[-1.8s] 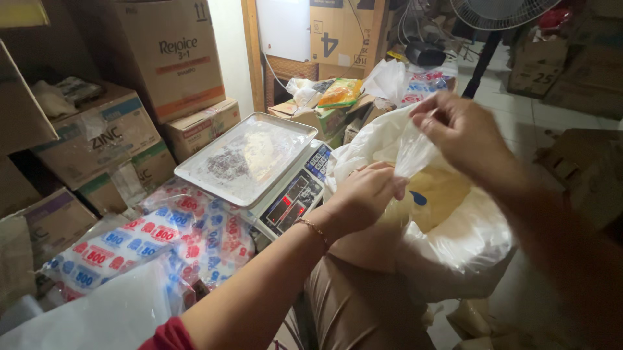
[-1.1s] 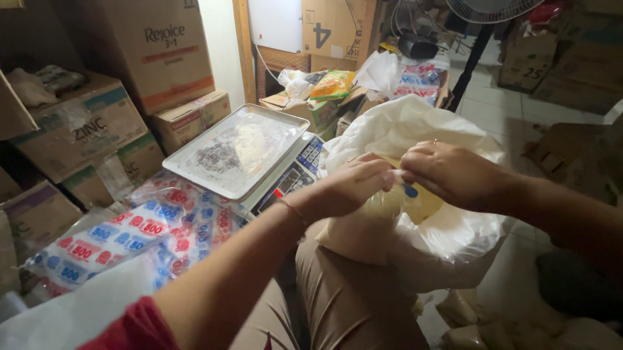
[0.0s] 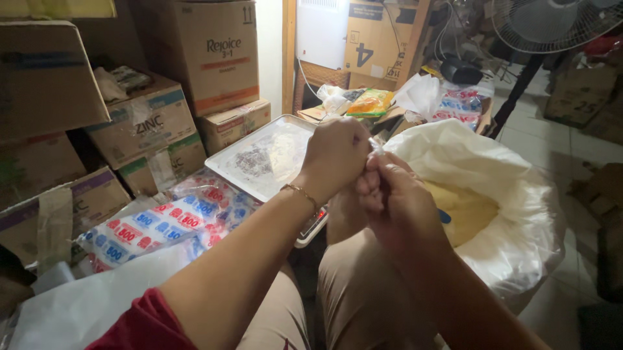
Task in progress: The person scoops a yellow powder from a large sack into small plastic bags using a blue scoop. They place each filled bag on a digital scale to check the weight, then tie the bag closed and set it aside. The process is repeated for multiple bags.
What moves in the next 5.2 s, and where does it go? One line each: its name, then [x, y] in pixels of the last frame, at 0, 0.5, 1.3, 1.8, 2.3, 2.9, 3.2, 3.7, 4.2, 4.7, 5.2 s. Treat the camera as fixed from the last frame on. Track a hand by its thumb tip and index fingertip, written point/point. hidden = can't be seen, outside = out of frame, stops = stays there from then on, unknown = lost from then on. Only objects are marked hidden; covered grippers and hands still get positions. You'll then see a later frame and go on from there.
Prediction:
filled plastic bag of yellow powder: [347, 212] [501, 96] [386, 207] [402, 242] [403, 249] [402, 253] [401, 251] stops
left hand: [366, 134]/[363, 139] [409, 26]/[420, 9] [397, 145]/[395, 151] [407, 187]/[407, 186] [411, 187]/[410, 187] [417, 191]/[420, 189] [417, 192]/[412, 184] [417, 194]/[422, 176] [411, 184]/[408, 174] [415, 185]/[412, 182] [419, 199]/[416, 199]
right hand: [380, 163]/[375, 165] [392, 105]/[389, 109] [420, 161]/[405, 150] [426, 192]/[423, 187] [422, 192]/[423, 184] [424, 195]/[438, 177] [424, 194]/[438, 181] [423, 198]/[426, 182] [424, 194]/[428, 189] [415, 195]/[430, 196] [437, 192]/[437, 187]

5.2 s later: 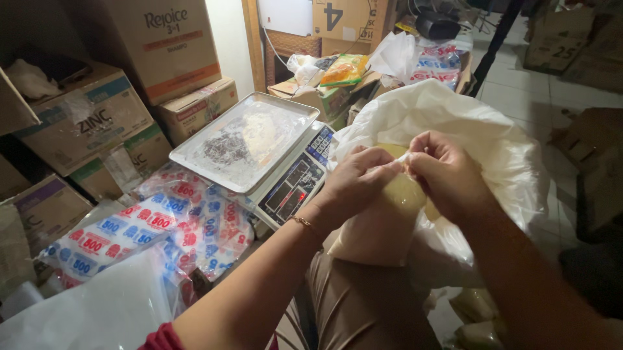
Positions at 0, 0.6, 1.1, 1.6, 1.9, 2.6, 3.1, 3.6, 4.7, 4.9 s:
filled plastic bag of yellow powder: [380, 224] [381, 224] [383, 226] [383, 228] [383, 217] [391, 206] [519, 243] [598, 330] outside outside
left hand: [395, 170]/[392, 170] [403, 181]/[399, 167] [406, 176]/[399, 163] [403, 180]/[396, 168] [395, 196]/[379, 163] [397, 263]/[382, 209] [518, 272]/[481, 235] [554, 343]/[573, 316] outside/[564, 319] outside/[564, 317]
right hand: [413, 160]/[413, 155] [407, 154]/[408, 167] [420, 155]/[422, 168] [418, 157]/[417, 171] [415, 174]/[397, 171] [395, 240]/[410, 196] [531, 272]/[506, 240] [576, 337]/[564, 321] outside outside

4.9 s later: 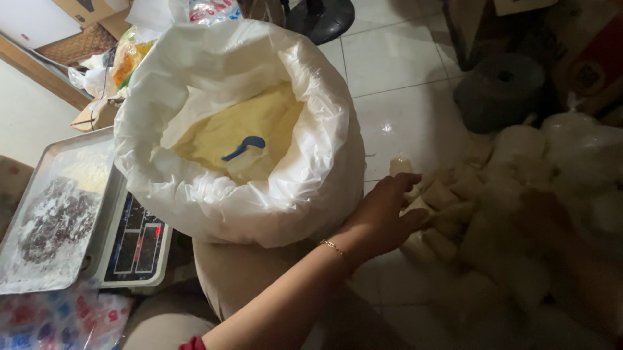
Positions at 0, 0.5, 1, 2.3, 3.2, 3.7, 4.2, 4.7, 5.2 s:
left hand: [427, 216]/[417, 178] [417, 206]/[425, 172] [323, 185]/[334, 162] outside outside outside outside outside outside
right hand: [518, 209]/[532, 201] [416, 165]/[421, 147] [353, 103]/[353, 76] outside outside outside outside outside outside/[7, 185]

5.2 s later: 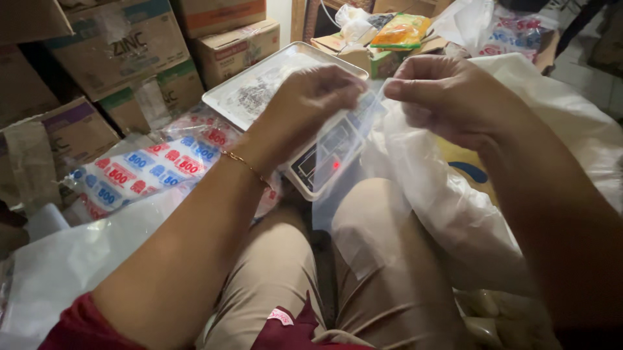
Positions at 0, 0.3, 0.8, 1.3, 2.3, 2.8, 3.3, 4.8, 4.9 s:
clear plastic bag: [355, 180] [331, 168] [349, 187] [346, 201] [356, 186] [369, 197] [369, 196] [357, 168] [357, 163]
clear plastic scooping container: hidden hidden hidden hidden hidden hidden [470, 171] [479, 147] [472, 138]
left hand: [356, 96]/[360, 81] [358, 89]/[354, 84] [349, 141]/[337, 143] [320, 146]/[319, 130] [356, 167]/[368, 145] [347, 180]/[365, 161] [345, 181]/[364, 162] [333, 163]/[346, 144] [333, 159]/[347, 140]
right hand: [395, 88]/[399, 88] [397, 111]/[391, 115] [336, 164]/[339, 159] [379, 152]/[381, 139] [340, 206]/[333, 184] [482, 172]/[491, 176] [468, 160]/[473, 154] [492, 127]/[505, 137] [494, 133]/[491, 149]

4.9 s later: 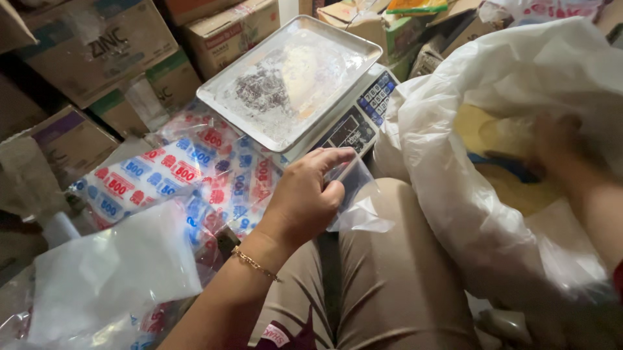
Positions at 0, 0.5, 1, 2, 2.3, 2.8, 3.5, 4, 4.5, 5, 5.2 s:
clear plastic bag: [358, 200] [363, 195] [372, 190] [364, 179] [368, 168] [364, 167] [364, 169] [356, 176] [355, 173] [378, 138] [394, 129]
clear plastic scooping container: [511, 136] [472, 131] [456, 135] [493, 140] [518, 142] [548, 124] [461, 123] [452, 93] [451, 73] [572, 140] [536, 165]
left hand: [334, 181]/[350, 154] [339, 174]/[357, 152] [346, 171]/[363, 148] [373, 127]/[398, 105] [385, 108]/[402, 91] [411, 102]/[428, 90] [414, 114]/[418, 117] [401, 108]/[404, 107] [396, 98]/[402, 87] [406, 55]/[413, 28] [411, 49]/[418, 13]
right hand: [543, 133]/[536, 148] [477, 108]/[468, 123] [448, 113]/[430, 122] [504, 164]/[490, 164] [533, 165]/[510, 156] [594, 166]/[558, 134] [505, 140]/[502, 97] [465, 98]/[506, 33] [465, 84]/outside [586, 149]/[619, 104] [539, 187]/[565, 140]

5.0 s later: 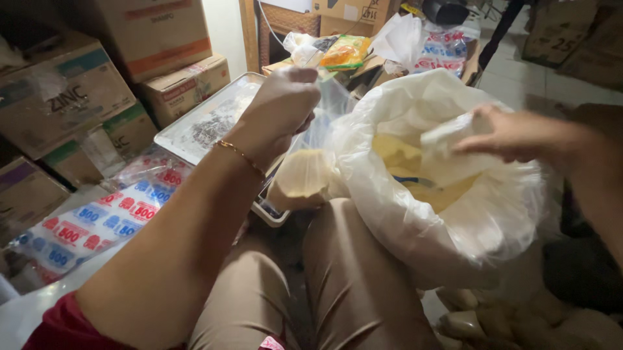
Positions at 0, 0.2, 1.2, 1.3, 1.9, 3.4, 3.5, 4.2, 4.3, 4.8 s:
clear plastic bag: [310, 156] [320, 147] [307, 165] [311, 163] [314, 167] [312, 163] [311, 161] [306, 159] [309, 160] [317, 160]
clear plastic scooping container: [456, 148] [440, 170] [394, 169] [399, 157] [431, 131] [438, 147] [423, 171] [387, 169] [392, 161] [433, 120]
left hand: [317, 94]/[322, 77] [318, 90]/[322, 67] [316, 113]/[320, 90] [321, 115]/[325, 90] [324, 111]/[328, 87] [310, 108]/[312, 87] [308, 109]/[310, 88] [313, 107]/[316, 87] [315, 109]/[319, 86] [326, 106]/[329, 84]
right hand: [462, 152]/[478, 120] [444, 186]/[455, 150] [394, 176]/[394, 166] [389, 170]/[390, 161] [456, 157]/[445, 154] [448, 150]/[467, 125] [427, 182]/[446, 148] [382, 180]/[378, 173] [388, 178]/[381, 173] [463, 150]/[443, 148]

